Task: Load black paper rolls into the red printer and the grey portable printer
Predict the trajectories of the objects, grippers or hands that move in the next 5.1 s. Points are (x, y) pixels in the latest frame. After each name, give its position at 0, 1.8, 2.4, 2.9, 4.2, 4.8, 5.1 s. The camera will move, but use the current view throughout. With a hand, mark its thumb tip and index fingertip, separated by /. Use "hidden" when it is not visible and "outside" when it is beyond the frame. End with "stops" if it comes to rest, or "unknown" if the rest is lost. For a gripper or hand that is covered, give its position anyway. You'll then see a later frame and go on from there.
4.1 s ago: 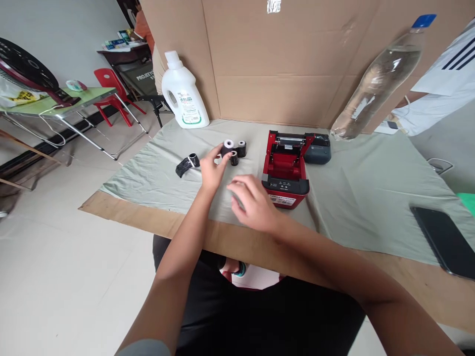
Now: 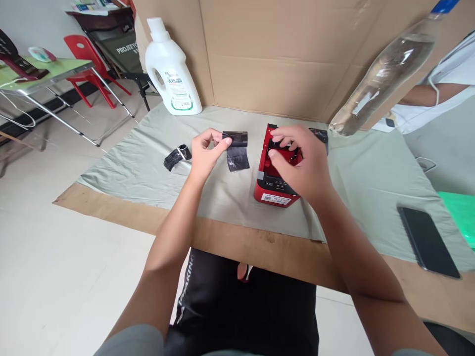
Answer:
black paper roll: (235, 140) hidden (281, 174) (281, 174) (281, 161) (285, 166) hidden
left hand: (232, 139)/(223, 145) (276, 189)/(279, 189) (277, 192)/(284, 188) (285, 195)/(291, 189) (276, 167)/(279, 169) (267, 171)/(270, 180) (276, 175)/(271, 182)

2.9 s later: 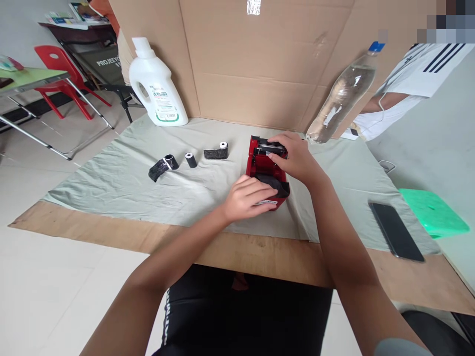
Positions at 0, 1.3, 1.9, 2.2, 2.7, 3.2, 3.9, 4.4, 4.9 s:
red printer: (267, 176) (266, 182) (268, 180) (268, 185) (267, 183) (267, 183) (266, 175) (261, 148) (261, 148)
black paper roll: (266, 177) (266, 167) (270, 171) hidden hidden hidden hidden hidden hidden
left hand: (271, 198)/(277, 192) (262, 173)/(265, 175) (253, 176)/(257, 184) (262, 179)/(258, 186) (259, 162)/(254, 172) (252, 180)/(242, 180) (256, 175)/(250, 159) (253, 146)/(253, 141) (255, 167)/(245, 149)
right hand: (272, 155)/(266, 145) (276, 152)/(268, 147) (279, 148)/(271, 142) (282, 150)/(271, 146) (280, 155)/(271, 163) (274, 149)/(277, 168) (265, 191)/(276, 162) (261, 161)/(267, 143) (283, 161)/(303, 148)

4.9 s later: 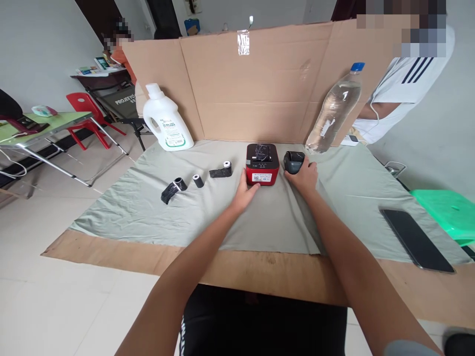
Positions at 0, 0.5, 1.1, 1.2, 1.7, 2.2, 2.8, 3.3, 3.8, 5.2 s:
grey portable printer: (294, 162) (285, 210) (283, 213) (284, 212) (283, 210) stops
left hand: (259, 183)/(247, 167) (270, 216)/(273, 196) (266, 219)/(269, 202) (266, 219)/(269, 201) (265, 218)/(270, 202) (265, 217)/(270, 202) (265, 217)/(270, 202) (262, 213)/(273, 204) (261, 211)/(266, 196) (261, 211)/(267, 199)
right hand: (286, 173)/(304, 159) (276, 216)/(302, 193) (271, 220)/(300, 196) (271, 221)/(300, 196) (270, 220)/(299, 196) (272, 220)/(299, 197) (271, 220)/(297, 198) (273, 220)/(300, 196) stops

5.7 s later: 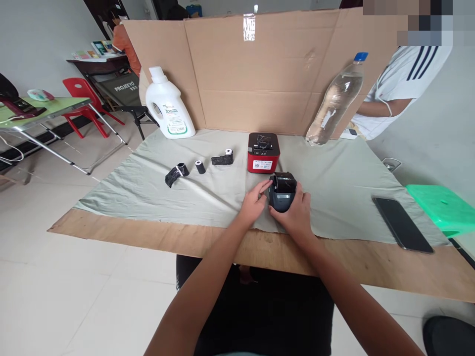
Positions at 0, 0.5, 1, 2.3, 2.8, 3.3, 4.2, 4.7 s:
thick black paper roll: hidden (278, 185) (283, 189) (276, 183) (269, 179) (265, 179) stops
left hand: (263, 196)/(271, 180) (266, 195)/(266, 174) (269, 199)/(275, 178) (267, 187)/(265, 179) (264, 184)/(261, 176) (264, 181)/(260, 177) (270, 189)/(264, 161) (267, 187)/(261, 168)
right hand: (271, 206)/(299, 182) (270, 209)/(294, 183) (286, 198)/(295, 184) (282, 184)/(285, 184) (272, 184)/(268, 182) (267, 180)/(263, 176) (267, 175)/(261, 171) (271, 176)/(266, 171)

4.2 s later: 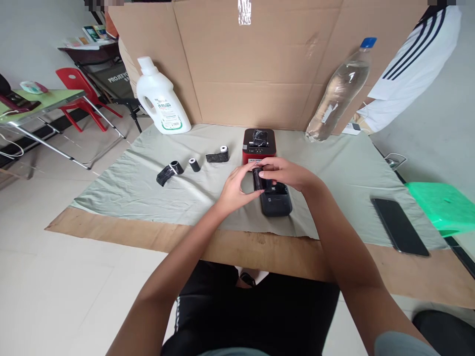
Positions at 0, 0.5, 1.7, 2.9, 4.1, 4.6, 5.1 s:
black paper roll: (194, 165) (194, 165) (194, 165) (194, 165) (234, 166) (254, 182) (263, 181)
thick black paper roll: (258, 179) (256, 178) (245, 173) (186, 179) stops
left hand: (263, 190)/(257, 162) (260, 188)/(254, 168) (248, 178)/(245, 169) (192, 175)/(184, 167) (230, 155)/(227, 167) (257, 182)/(249, 184) (259, 186)/(253, 189)
right hand: (260, 177)/(254, 171) (265, 176)/(260, 170) (249, 169)/(247, 162) (231, 193)/(233, 188) (241, 185)/(239, 170) (258, 186)/(253, 178) (268, 179)/(262, 172)

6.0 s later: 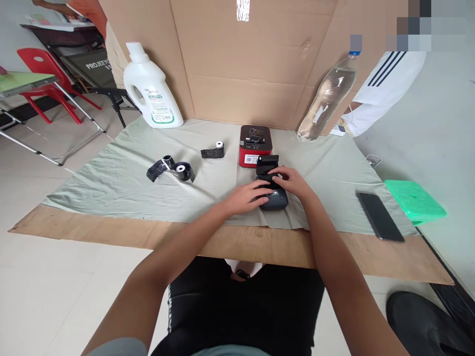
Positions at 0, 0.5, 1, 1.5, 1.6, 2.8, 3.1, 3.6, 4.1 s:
left hand: (267, 199)/(274, 194) (273, 198)/(275, 188) (272, 196)/(274, 185) (269, 193)/(271, 185) (269, 193)/(271, 185) (275, 213)/(278, 210) (274, 213)/(281, 210) (260, 189)/(266, 169) (255, 191)/(268, 186)
right hand: (272, 178)/(267, 175) (275, 168)/(272, 171) (275, 169)/(273, 173) (272, 172)/(273, 174) (272, 173)/(273, 175) (280, 166)/(277, 159) (283, 164)/(276, 163) (277, 180)/(271, 168) (277, 182)/(274, 170)

